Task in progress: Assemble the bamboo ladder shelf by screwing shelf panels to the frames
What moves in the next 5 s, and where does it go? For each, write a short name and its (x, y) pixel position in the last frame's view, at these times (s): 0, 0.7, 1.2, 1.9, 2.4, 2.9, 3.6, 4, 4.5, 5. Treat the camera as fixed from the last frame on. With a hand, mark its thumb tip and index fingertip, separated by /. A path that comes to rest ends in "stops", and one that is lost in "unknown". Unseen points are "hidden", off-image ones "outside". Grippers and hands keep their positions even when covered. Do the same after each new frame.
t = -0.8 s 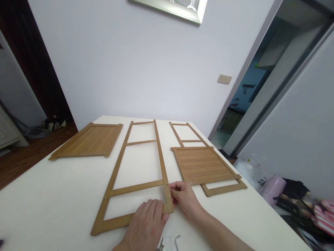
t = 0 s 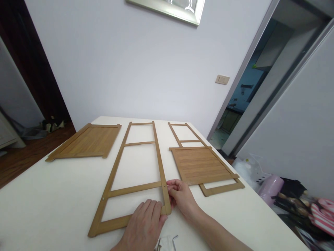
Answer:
bamboo ladder frame: (137, 171) (136, 172) (137, 172) (143, 170) (144, 172) (148, 173) (149, 190) (149, 197) (149, 198) (152, 218)
left hand: (161, 211)/(163, 211) (159, 212)/(162, 213) (160, 214)/(163, 212) (165, 210)/(169, 215) (159, 205)/(165, 206) (115, 198)/(110, 192) (116, 209)/(111, 214) (116, 211)/(109, 218) (117, 211)/(107, 221) (117, 211)/(107, 221)
right hand: (167, 190)/(167, 184) (167, 193)/(163, 187) (173, 190)/(168, 184) (172, 191)/(170, 193) (184, 187)/(183, 189) (181, 210)/(175, 210) (183, 211)/(185, 218) (183, 211)/(185, 216) (188, 198)/(191, 207) (184, 216)/(184, 219)

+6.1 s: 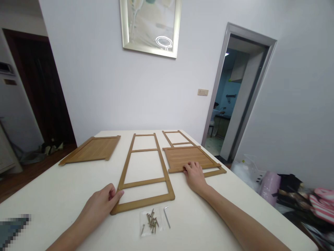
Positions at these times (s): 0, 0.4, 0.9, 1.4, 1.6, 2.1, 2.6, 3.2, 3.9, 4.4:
bamboo shelf panel: (189, 158) (192, 157) (195, 161) (191, 152) (170, 137) (144, 136) (144, 148) (143, 153) stops
left hand: (121, 189)/(111, 199) (131, 187)/(126, 185) (172, 169)/(177, 163) (156, 160)/(160, 159) (138, 155)/(140, 156) (124, 157)/(127, 160) (125, 163)/(129, 165) (125, 167)/(128, 171) (126, 169)/(128, 175) (127, 171)/(127, 177)
right hand: (185, 169)/(184, 168) (190, 166)/(184, 162) (188, 170)/(180, 164) (195, 169)/(194, 167) (190, 168)/(188, 165) (164, 156)/(163, 157) (165, 160)/(163, 165) (164, 162)/(163, 166) (164, 164)/(165, 168) (164, 164)/(165, 168)

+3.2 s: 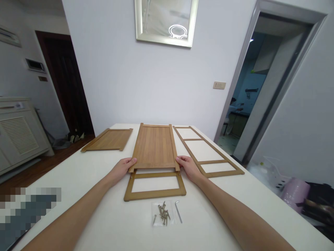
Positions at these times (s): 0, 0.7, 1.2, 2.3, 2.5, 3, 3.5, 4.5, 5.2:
right hand: (176, 157)/(175, 161) (176, 159)/(177, 163) (177, 159)/(177, 163) (177, 159)/(178, 163) (177, 159)/(178, 163) (178, 159)/(179, 162) stops

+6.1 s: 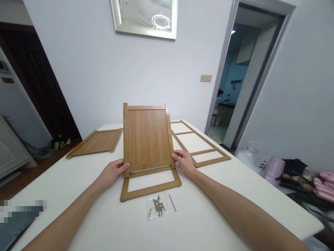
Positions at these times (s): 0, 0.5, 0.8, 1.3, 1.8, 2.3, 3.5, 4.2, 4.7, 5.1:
left hand: (131, 163)/(135, 161) (131, 163)/(135, 161) (131, 165)/(134, 162) (131, 167)/(133, 163) (131, 167)/(133, 164) (131, 168)/(133, 162) (131, 169)/(133, 164) (131, 170)/(132, 166) (131, 170)/(131, 168) (131, 168)/(132, 164)
right hand: (172, 154)/(171, 155) (171, 153)/(168, 153) (171, 152)/(168, 150) (172, 152)/(170, 149) (173, 152)/(170, 148) (173, 153)/(172, 150) (174, 155)/(174, 152) (174, 157)/(175, 158) stops

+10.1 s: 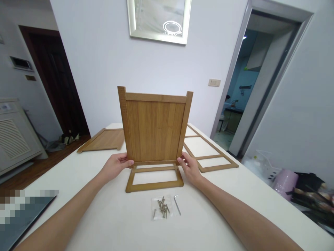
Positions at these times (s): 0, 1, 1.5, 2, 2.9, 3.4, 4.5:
left hand: (135, 161)/(136, 158) (136, 163)/(137, 161) (136, 164)/(137, 161) (138, 164)/(137, 161) (136, 168)/(137, 165) stops

